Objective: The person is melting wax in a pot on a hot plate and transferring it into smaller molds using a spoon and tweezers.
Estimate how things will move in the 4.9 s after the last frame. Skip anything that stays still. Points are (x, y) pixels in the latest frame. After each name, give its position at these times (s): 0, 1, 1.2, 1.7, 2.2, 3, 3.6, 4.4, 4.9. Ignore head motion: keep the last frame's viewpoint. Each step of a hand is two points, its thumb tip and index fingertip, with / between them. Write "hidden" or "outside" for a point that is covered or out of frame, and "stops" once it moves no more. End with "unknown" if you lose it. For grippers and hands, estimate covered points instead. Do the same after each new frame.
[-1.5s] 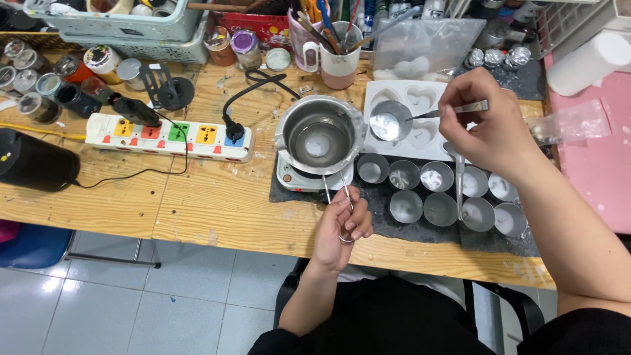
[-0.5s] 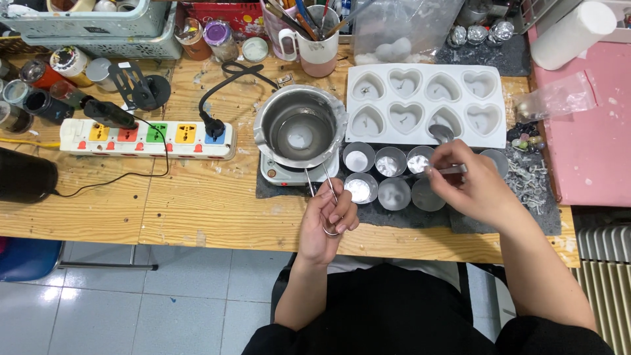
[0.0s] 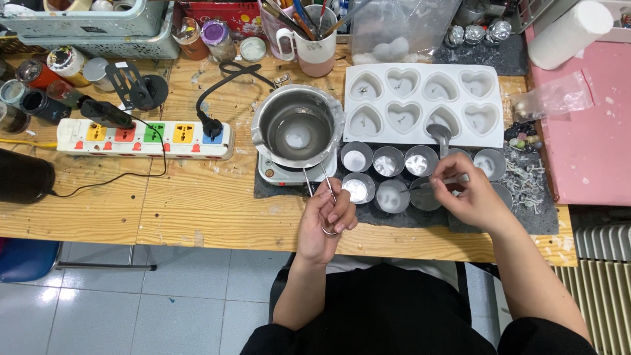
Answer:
metal tweezers: (436, 183) (335, 106) (330, 107) (383, 111) (522, 182) (578, 155) (583, 160) stops
small aluminium tealight cup: (392, 196) (303, 128) (297, 130) (309, 132) stops
left hand: (325, 192)/(337, 193) (327, 195)/(336, 196) (326, 194)/(335, 196) (327, 191)/(337, 194) (328, 187)/(338, 190) (310, 194)/(325, 196) (308, 194)/(330, 194) (286, 204)/(314, 203) (315, 207)/(337, 209)
right hand: (432, 187)/(437, 176) (327, 112)/(330, 95) (320, 118)/(324, 101) (379, 118)/(384, 100) (504, 179)/(513, 172) (574, 177)/(582, 177) (460, 179)/(464, 175) (485, 167)/(489, 163) (439, 175)/(455, 178)

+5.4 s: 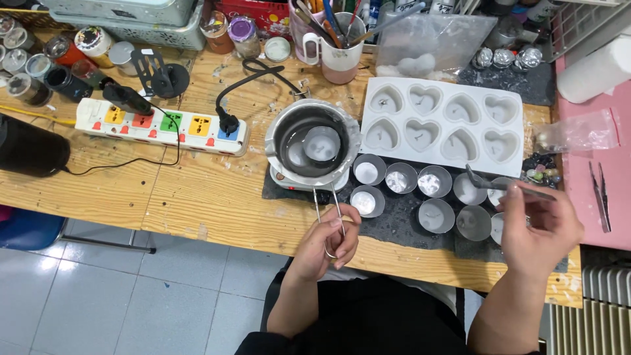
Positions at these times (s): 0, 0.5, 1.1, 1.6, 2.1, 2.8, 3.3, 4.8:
metal spoon: (508, 186) (396, 147) (335, 172) (330, 164) (330, 161) (334, 152) (328, 155) (334, 159)
right hand: (511, 189)/(514, 188) (436, 144)/(434, 140) (352, 181)/(343, 170) (354, 176)/(342, 163) (360, 175)/(345, 162) (351, 166)/(347, 157) (349, 169)/(343, 160) (356, 167)/(349, 157)

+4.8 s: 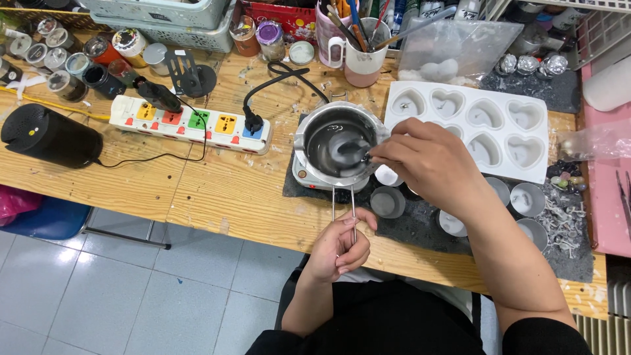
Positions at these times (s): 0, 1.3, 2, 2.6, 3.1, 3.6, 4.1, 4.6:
left hand: (349, 218)/(370, 228) (356, 221)/(376, 230) (355, 190)/(354, 207) (360, 195)/(360, 212) (362, 196)/(362, 214) stops

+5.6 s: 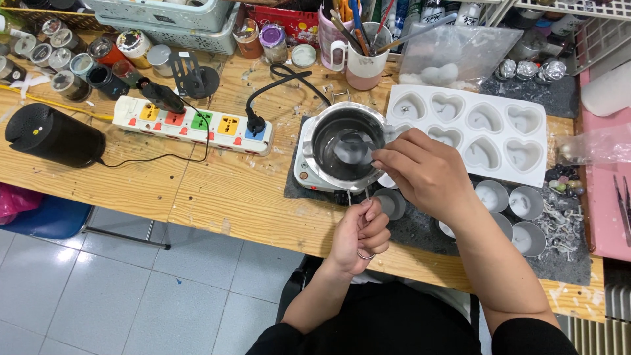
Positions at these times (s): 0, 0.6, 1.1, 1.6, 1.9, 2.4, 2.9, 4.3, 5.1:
metal spoon: (366, 153) (365, 149) (371, 145) (373, 145) (359, 165) (359, 158) (375, 146) (381, 130) (340, 156)
small aluminium tealight cup: (350, 147) (351, 146) (352, 145) (356, 143) (343, 153) (342, 149) (359, 144) (350, 157) (340, 159)
left hand: (367, 200)/(367, 218) (367, 199)/(367, 217) (365, 197)/(365, 214) (366, 198)/(365, 215) (366, 197)/(366, 215) (367, 197)/(367, 215) (366, 196)/(366, 214) (358, 197)/(363, 212) (351, 194)/(350, 214)
right hand: (378, 165)/(376, 154) (376, 169)/(375, 159) (382, 151)/(382, 150) (382, 147)/(386, 145) (374, 177)/(368, 166) (375, 167)/(371, 155) (386, 161)/(387, 151) (390, 141)/(397, 140) (322, 131)/(329, 127)

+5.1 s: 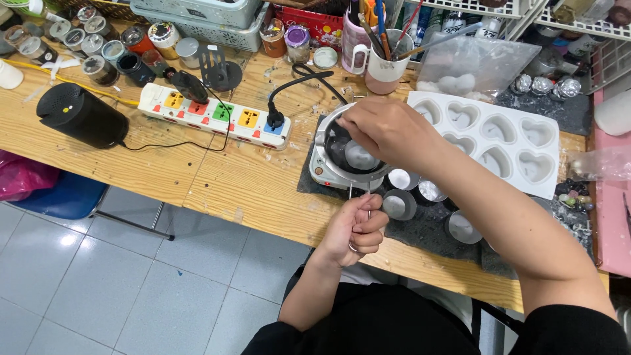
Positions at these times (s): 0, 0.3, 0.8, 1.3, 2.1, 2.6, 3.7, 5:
steel melting pot with wire handle: (355, 144) (354, 139) (360, 140) (361, 140) (363, 141) (361, 138) (363, 135) (363, 131)
metal spoon: (361, 151) (346, 159) (380, 127) (384, 152) (381, 125) (375, 155) (381, 105) (375, 140)
small aluminium tealight cup: (361, 154) (340, 148) (365, 144) (351, 152) (366, 142) (347, 146) (363, 134) (359, 132)
left hand: (365, 192)/(364, 211) (357, 191)/(357, 204) (351, 189)/(350, 204) (360, 189)/(363, 206) (366, 189)/(366, 208) (365, 188)/(369, 206) (300, 175)/(307, 169) (333, 185)/(325, 188)
right hand: (345, 126)/(352, 123) (357, 157)/(353, 150) (411, 135)/(386, 129) (396, 161)/(405, 151) (406, 138)/(392, 132) (390, 174)/(389, 164) (390, 95)/(398, 93) (384, 153)/(382, 145)

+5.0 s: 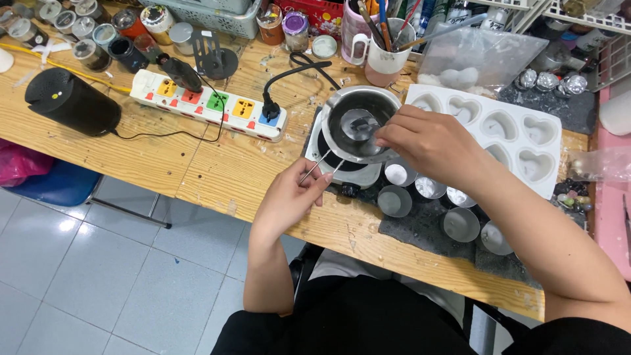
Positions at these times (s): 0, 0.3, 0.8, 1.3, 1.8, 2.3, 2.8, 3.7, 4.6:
metal spoon: (375, 133) (376, 122) (415, 114) (417, 109) (412, 104) (415, 102) (417, 110) (404, 175) (385, 156)
small aluminium tealight cup: (358, 124) (357, 121) (371, 125) (370, 126) (368, 121) (375, 117) (384, 108) (369, 132) (368, 119)
left hand: (330, 178)/(322, 181) (333, 183)/(326, 184) (339, 182)/(333, 184) (347, 190)/(350, 187) (357, 175)/(367, 195) stops
right hand: (383, 147)/(381, 139) (390, 134)/(384, 129) (453, 87)/(441, 102) (447, 76)/(437, 93) (438, 71)/(435, 89) (435, 81)/(435, 93) (437, 120)/(441, 121) (421, 214)/(423, 198) (404, 178)/(397, 164)

